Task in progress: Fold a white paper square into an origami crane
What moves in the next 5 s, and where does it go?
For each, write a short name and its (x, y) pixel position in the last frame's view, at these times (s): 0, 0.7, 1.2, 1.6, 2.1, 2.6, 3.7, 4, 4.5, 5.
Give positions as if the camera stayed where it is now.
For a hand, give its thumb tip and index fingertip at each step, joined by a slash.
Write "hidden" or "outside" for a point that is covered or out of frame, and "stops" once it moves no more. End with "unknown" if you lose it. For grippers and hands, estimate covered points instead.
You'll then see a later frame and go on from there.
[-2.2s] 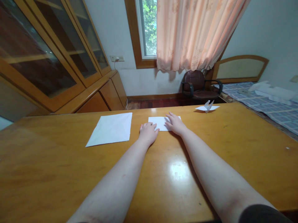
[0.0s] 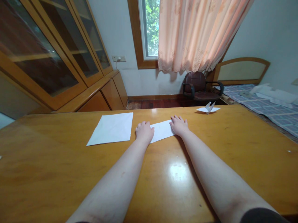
white paper square: (161, 131) (161, 131) (159, 126) (163, 127) (166, 129) (163, 129) (161, 126) (163, 124) stops
left hand: (153, 127)/(149, 124) (153, 128)/(153, 126) (150, 123)/(151, 123) (159, 124)/(161, 122) (166, 134)/(169, 128) (163, 131)/(165, 124) (155, 128)/(147, 120) (152, 122)/(148, 118) (154, 125)/(148, 119) (156, 125)/(154, 117)

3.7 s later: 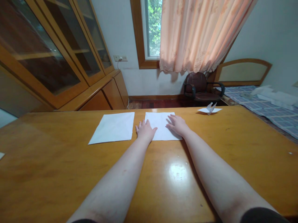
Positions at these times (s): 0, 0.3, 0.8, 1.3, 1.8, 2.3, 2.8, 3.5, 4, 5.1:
white paper square: (162, 126) (164, 124) (164, 124) (164, 124) (165, 124) (166, 124) (165, 124) (166, 123) (164, 121) (161, 113)
left hand: (156, 128)/(148, 120) (154, 122)/(149, 118) (155, 125)/(150, 119) (158, 125)/(155, 117) (154, 120)/(155, 116) (153, 124)/(158, 119) (155, 125)/(159, 123) (161, 132)/(166, 128) (155, 125)/(157, 123) (148, 119)/(147, 115)

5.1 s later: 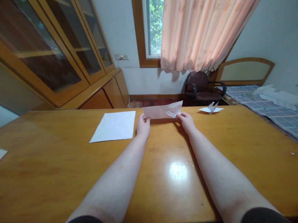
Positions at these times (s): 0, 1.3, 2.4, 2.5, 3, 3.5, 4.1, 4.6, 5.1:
white paper square: (162, 111) (163, 119) (166, 122) (166, 121) (166, 122) (166, 122) (167, 121) (167, 119) (161, 114)
left hand: (149, 118)/(148, 114) (151, 125)/(146, 116) (168, 134)/(166, 124) (168, 134)/(165, 124) (162, 129)/(156, 121) (158, 126)/(148, 120) (157, 122)/(156, 122) (158, 121)/(156, 126) (158, 123)/(162, 121)
right hand: (177, 115)/(177, 117) (176, 121)/(179, 119) (167, 124)/(168, 117) (168, 124)/(170, 117) (175, 120)/(180, 115) unknown

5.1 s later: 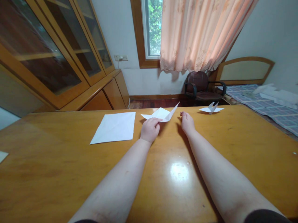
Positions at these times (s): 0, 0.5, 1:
white paper square: (161, 115) (166, 121) (166, 122)
left hand: (158, 124)/(162, 122) (163, 133)/(168, 131) (159, 131)/(164, 126)
right hand: (183, 112)/(179, 114) (174, 118)/(173, 112) (168, 126)/(167, 120)

